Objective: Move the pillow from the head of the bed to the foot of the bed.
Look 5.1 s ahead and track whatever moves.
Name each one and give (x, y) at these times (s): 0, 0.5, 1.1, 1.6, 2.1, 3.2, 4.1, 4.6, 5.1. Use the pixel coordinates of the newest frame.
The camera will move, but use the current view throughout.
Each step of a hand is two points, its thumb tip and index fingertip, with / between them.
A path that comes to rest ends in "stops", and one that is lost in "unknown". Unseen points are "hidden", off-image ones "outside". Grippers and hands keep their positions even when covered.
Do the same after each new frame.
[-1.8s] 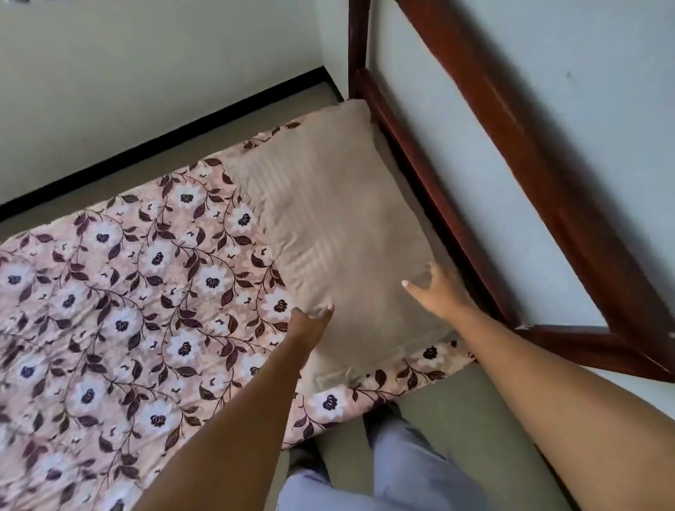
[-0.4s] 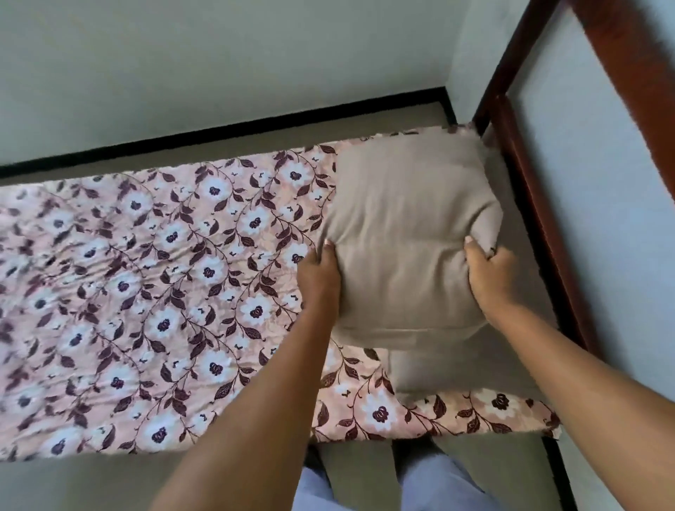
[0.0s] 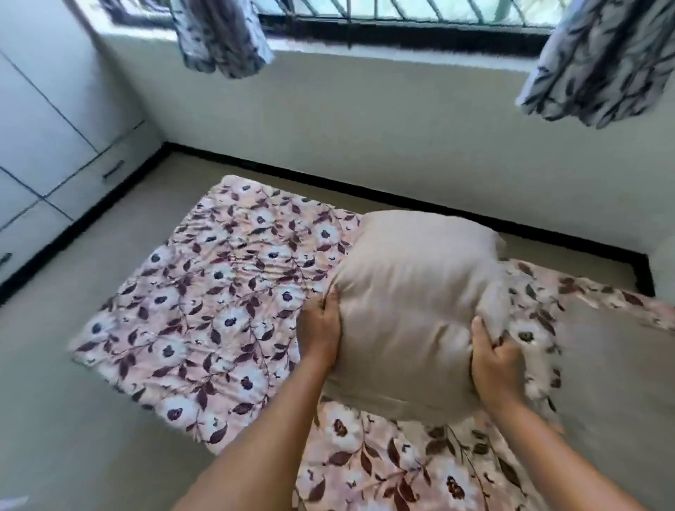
beige pillow: (413, 311) (219, 250) (202, 280) stops
beige pillow: (622, 400) (622, 400) (622, 400) (622, 400) (622, 400) outside (456, 307) (184, 262) (192, 278)
left hand: (334, 286)/(341, 310) (132, 237)/(139, 250) (189, 320)/(165, 302) (229, 335)/(218, 328) (451, 424)/(429, 405) outside (398, 267)/(384, 280) (91, 254)/(84, 267) (169, 334)/(145, 331)
right hand: (477, 317)/(469, 329) (230, 240)/(232, 251) (184, 343)/(199, 325) (241, 346)/(260, 324) (464, 428)/(490, 417) outside (542, 328)/(541, 336) (236, 250)/(247, 246) (196, 348)/(225, 325)

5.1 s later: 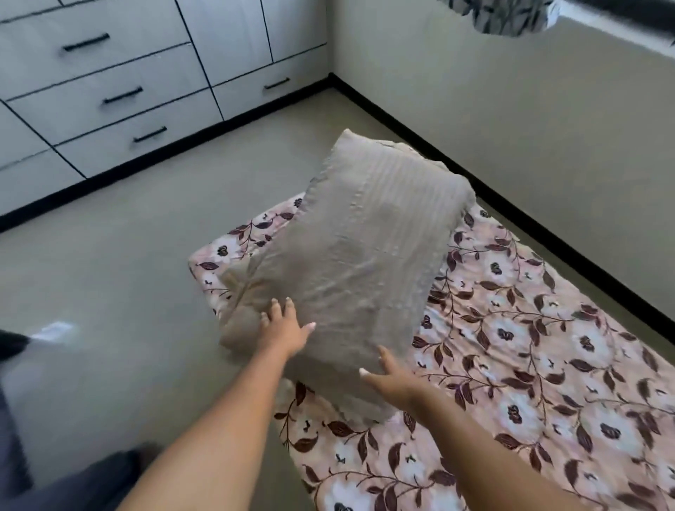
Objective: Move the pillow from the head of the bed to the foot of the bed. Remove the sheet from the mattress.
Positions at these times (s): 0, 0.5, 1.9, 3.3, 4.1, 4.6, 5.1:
pink floral bedsheet: (548, 411) (548, 411) outside outside outside outside outside
left hand: (312, 320)/(285, 299) (409, 398)/(390, 354) outside outside outside outside outside
right hand: (352, 371)/(376, 345) (442, 444)/(464, 405) outside outside outside outside outside

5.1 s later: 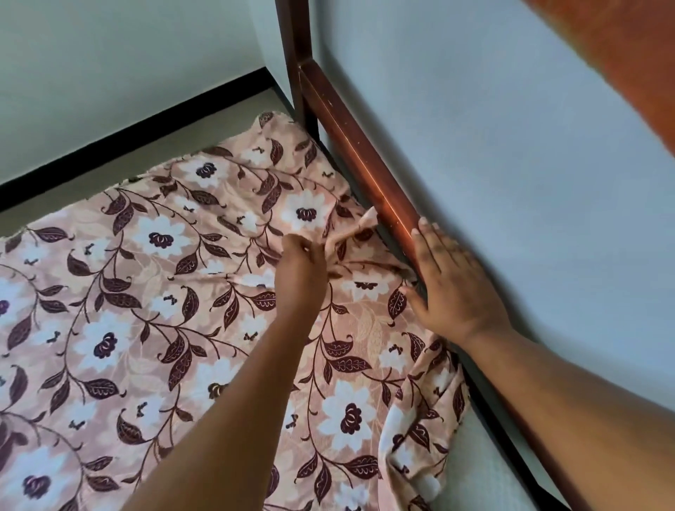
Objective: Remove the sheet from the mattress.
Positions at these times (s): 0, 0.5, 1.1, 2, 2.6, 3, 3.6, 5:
pink floral bedsheet: (148, 348) (37, 435) (56, 450) outside outside outside outside outside
left hand: (314, 240)/(308, 246) (113, 233)/(134, 246) (289, 334)/(281, 308) outside unknown
right hand: (406, 285)/(421, 229) (405, 284)/(423, 228) (401, 287)/(418, 228) outside unknown

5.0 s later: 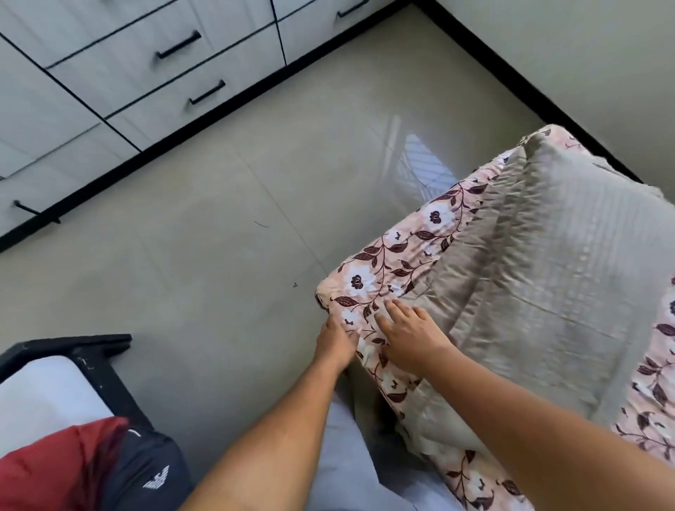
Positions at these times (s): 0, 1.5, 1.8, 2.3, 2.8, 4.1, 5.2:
pink floral bedsheet: (649, 406) outside (661, 394) (662, 353) outside outside outside
left hand: (358, 331)/(337, 318) (419, 293)/(413, 298) (375, 316)/(370, 300) (348, 284)/(345, 258) (287, 163)/(290, 142) (572, 80)/(554, 81) (545, 141)/(537, 140)
right hand: (379, 339)/(377, 305) (433, 331)/(438, 317) (408, 334)/(413, 321) (372, 301)/(385, 283) (285, 175)/(333, 182) (560, 85)/(589, 102) (571, 137)/(581, 154)

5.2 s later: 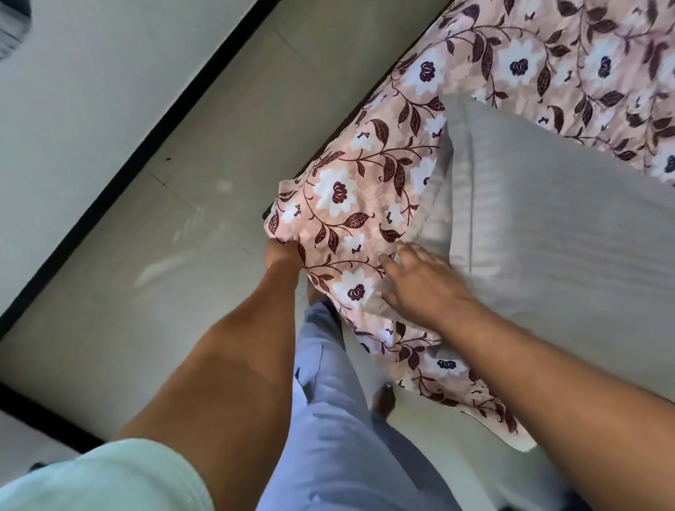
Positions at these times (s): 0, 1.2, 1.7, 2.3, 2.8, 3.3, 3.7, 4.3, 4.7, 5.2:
pink floral bedsheet: (548, 74) outside outside (668, 68) stops
left hand: (297, 237)/(292, 244) (318, 257)/(304, 254) (375, 281)/(348, 254) (565, 423)/(545, 361) (606, 489)/(605, 423) (606, 503)/(585, 438) outside/(639, 465) outside outside outside
right hand: (380, 287)/(382, 249) (402, 312)/(413, 270) (457, 324)/(471, 282) (603, 469)/(629, 422) outside outside outside outside outside outside

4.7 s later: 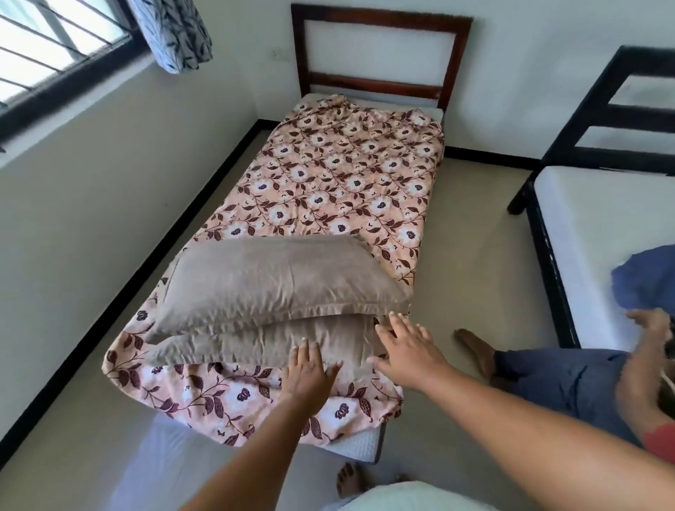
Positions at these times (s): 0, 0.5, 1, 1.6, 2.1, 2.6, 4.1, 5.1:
left hand: (339, 359)/(313, 340) (343, 304)/(318, 295) (344, 256)/(319, 262) (344, 250)/(318, 259) (354, 209)/(331, 219) (387, 151)/(365, 166) (399, 116)/(382, 127) (411, 118)/(401, 133)
right hand: (368, 354)/(379, 320) (360, 302)/(365, 278) (369, 242)/(365, 230) (356, 231)/(348, 221) (365, 191)/(360, 185) (401, 139)/(396, 137) (418, 114)/(421, 113) (414, 116)/(417, 116)

